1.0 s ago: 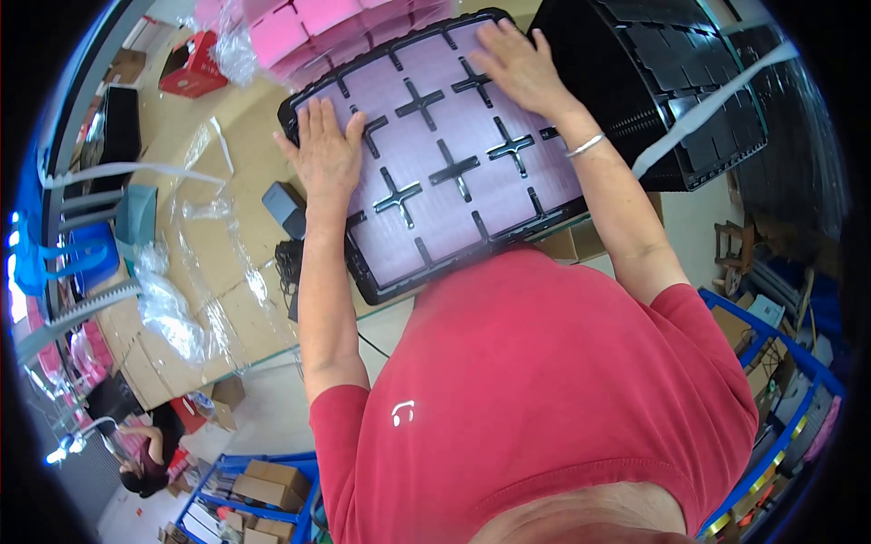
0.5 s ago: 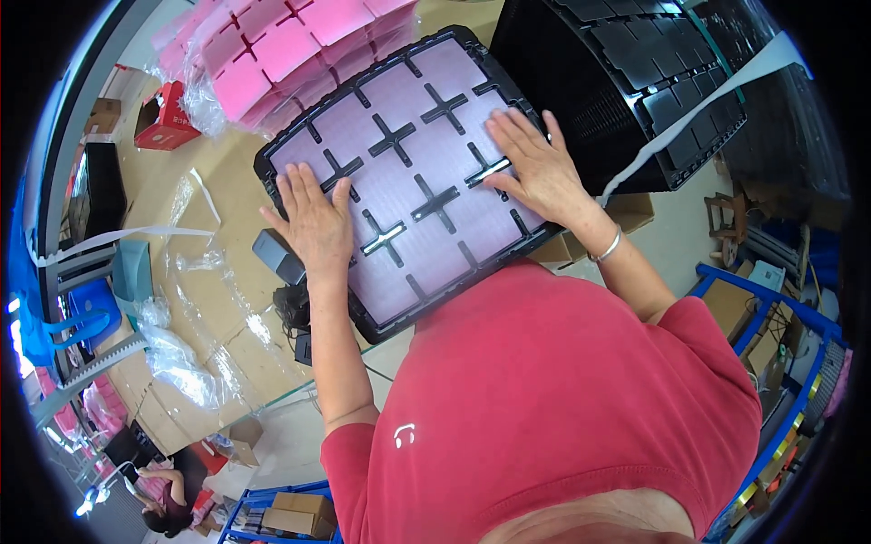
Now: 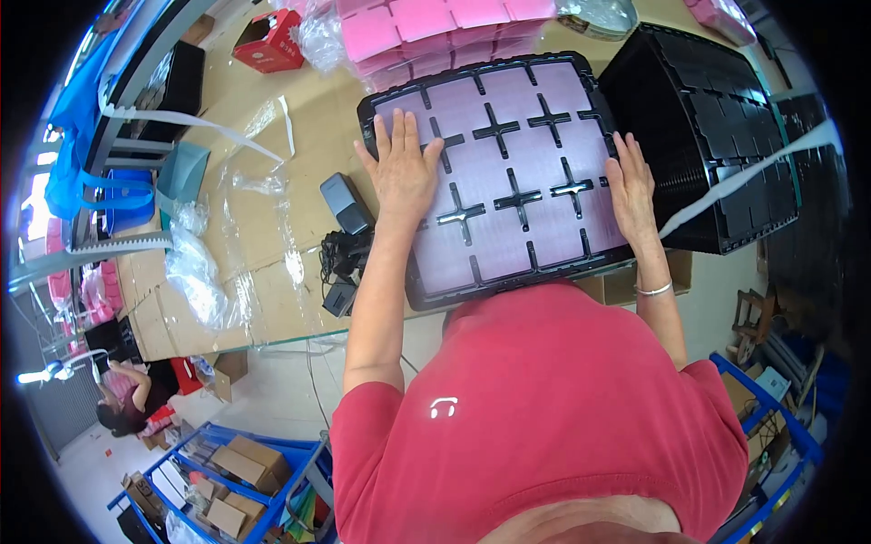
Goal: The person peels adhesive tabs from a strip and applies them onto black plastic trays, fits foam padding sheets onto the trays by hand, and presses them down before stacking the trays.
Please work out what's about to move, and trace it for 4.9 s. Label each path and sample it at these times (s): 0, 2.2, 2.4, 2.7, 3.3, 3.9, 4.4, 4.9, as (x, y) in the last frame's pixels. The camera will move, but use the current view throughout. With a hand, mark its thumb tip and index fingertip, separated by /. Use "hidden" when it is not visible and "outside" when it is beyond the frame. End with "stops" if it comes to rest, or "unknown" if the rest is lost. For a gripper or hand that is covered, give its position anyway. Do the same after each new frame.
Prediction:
black plastic tray with pink foam lining: (504, 174) (812, 189) hidden (787, 137) (739, 130) stops
white adhesive tab strip: (746, 177) (746, 177) (746, 177) (746, 177) (746, 177) (746, 177) (710, 133) (778, 150)
left hand: (438, 139)/(405, 109) (338, 171)/(343, 143) (350, 169)/(358, 148) (390, 177)/(386, 152) (376, 197)/(364, 172) (582, 175)/(583, 110) (719, 198)/(723, 137) (787, 261)/(794, 218)
right hand: (610, 162)/(619, 136) (823, 311)/(822, 293) unknown

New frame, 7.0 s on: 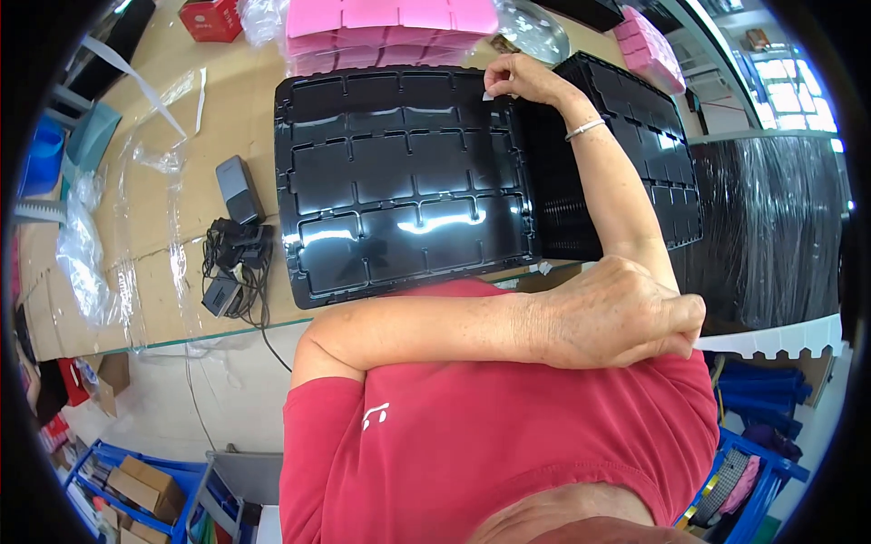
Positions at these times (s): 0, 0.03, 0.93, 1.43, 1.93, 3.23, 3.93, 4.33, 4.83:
white adhesive tab strip: (755, 341) (756, 335) (751, 315) (752, 311) (747, 309) (671, 142) (754, 223) (755, 196) (760, 210)
small white adhesive tab: hidden hidden hidden hidden hidden (623, 234) (325, 97) stops
left hand: (681, 359)/(677, 338) (682, 351)/(675, 329) (674, 316)/(664, 295) (674, 315)/(664, 295) (673, 325)/(665, 308) (627, 211)/(622, 203) (624, 282)/(608, 262) (599, 228)/(578, 211) (614, 242)/(594, 228)
right hand: (487, 91)/(492, 87) (485, 91)/(490, 87) (470, 96)/(467, 84) (468, 90)/(466, 84) (484, 76)/(486, 74) (609, 246)/(631, 260) (320, 92)/(326, 88) (321, 103)/(322, 94) (324, 101)/(321, 89)

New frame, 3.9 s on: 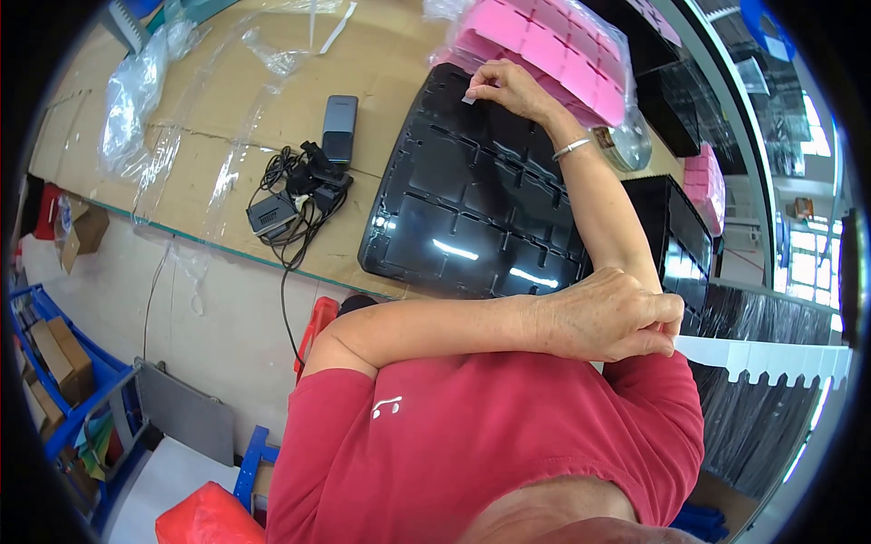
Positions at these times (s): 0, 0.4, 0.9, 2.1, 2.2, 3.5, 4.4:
white adhesive tab strip: (742, 356) (748, 318) (751, 331) (715, 279) (714, 283) (692, 467) (702, 440)
left hand: (668, 351)/(661, 335) (667, 309)/(657, 293) (670, 322)/(659, 309) (659, 299)/(657, 292) (659, 303)/(657, 294) (646, 473)/(648, 454) (655, 447)/(651, 430)
right hand: (468, 92)/(472, 91) (457, 101)/(461, 93) (461, 100)/(462, 89) (617, 355)/(622, 348) (629, 353)/(634, 347) (554, 291)/(560, 289) (544, 282)/(549, 277)

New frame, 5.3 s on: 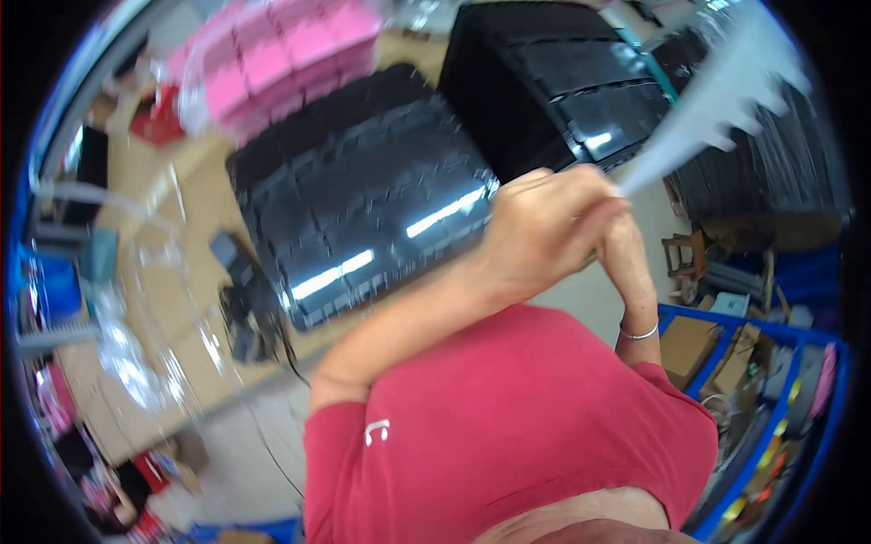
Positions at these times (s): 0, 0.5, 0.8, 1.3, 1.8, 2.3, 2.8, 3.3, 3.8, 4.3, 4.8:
white adhesive tab strip: (687, 129) (624, 36) (605, 12) (598, 39) (734, 210) (710, 131) (712, 121) (710, 119) (710, 124) (682, 111) (648, 92)
small white adhesive tab: hidden hidden (621, 90) (642, 215) (342, 257) (321, 282) (325, 282) (322, 280) (319, 288) hidden hidden
left hand: (613, 208)/(608, 199) (570, 179)/(558, 175) (551, 163)/(536, 161) (543, 168)/(534, 162) (636, 303)/(619, 284) (604, 254)/(584, 235) (601, 243)/(579, 228) (593, 240)/(572, 228) (602, 254)/(585, 236) (615, 200)/(597, 187) (590, 182)/(572, 178)
right hand: (599, 222)/(591, 207) (626, 100)/(636, 89) (600, 94)/(607, 93) (645, 202)/(653, 203) (352, 238)/(355, 232) (323, 272)/(325, 262) (326, 274)/(323, 264) (331, 274)/(322, 262) (320, 268)/(319, 264) (581, 204)/(574, 179) (581, 214)/(607, 205)

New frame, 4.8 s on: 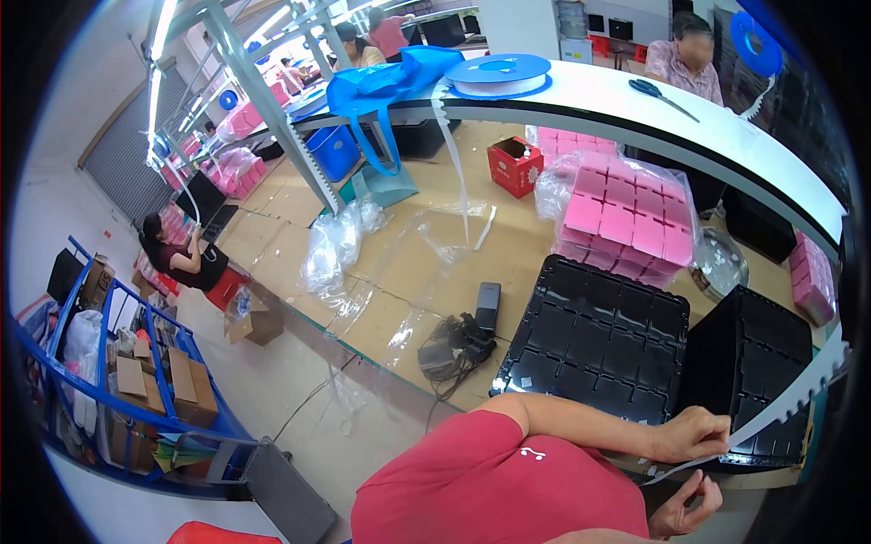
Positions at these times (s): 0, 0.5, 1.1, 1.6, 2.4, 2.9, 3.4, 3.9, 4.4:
white adhesive tab strip: (787, 401) (768, 433) (767, 373) stops
left hand: (719, 449)/(712, 441) (704, 474)/(701, 466) (587, 344)/(587, 342) (586, 249)/(589, 218) (586, 238)/(583, 216) (581, 242)/(586, 216) (585, 243)/(586, 217) (611, 215)/(607, 183) (575, 214)/(581, 208)
right hand: (696, 472)/(715, 474) (681, 487)/(676, 483) (677, 490)/(705, 478) (636, 281)/(648, 262) (616, 252)/(622, 222) (616, 250)/(620, 227) (616, 241)/(621, 229) (631, 207)/(636, 202) (673, 240)/(675, 221)

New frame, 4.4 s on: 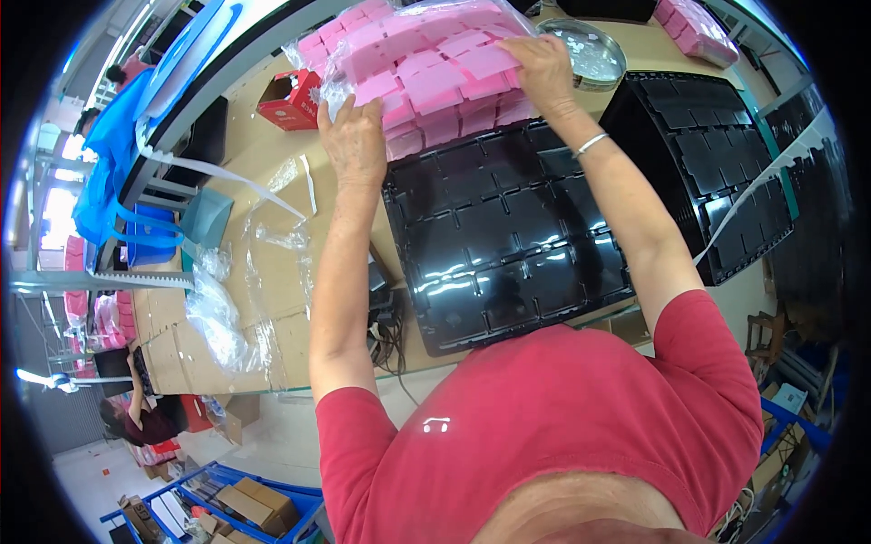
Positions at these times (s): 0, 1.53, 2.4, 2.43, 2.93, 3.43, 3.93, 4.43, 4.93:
pink slotted foam sheet: (442, 65) (500, 227) (500, 226) (501, 225) (507, 233) (507, 229) (506, 218) (503, 219) (503, 225)
left hand: (372, 113)/(375, 102) (445, 303)/(452, 292) (442, 302)/(451, 286) (441, 302)/(450, 286) (485, 347)/(454, 290) (501, 339)/(469, 288) (488, 346)/(448, 297) (478, 284)/(427, 247) (470, 203)/(422, 175)
right hand: (511, 62)/(501, 40) (598, 258)/(593, 248) (596, 253)/(590, 243) (596, 253)/(590, 243) (594, 309)/(600, 263) (581, 305)/(595, 255) (578, 293)/(599, 239) (550, 234)/(578, 187) (522, 168)/(543, 126)

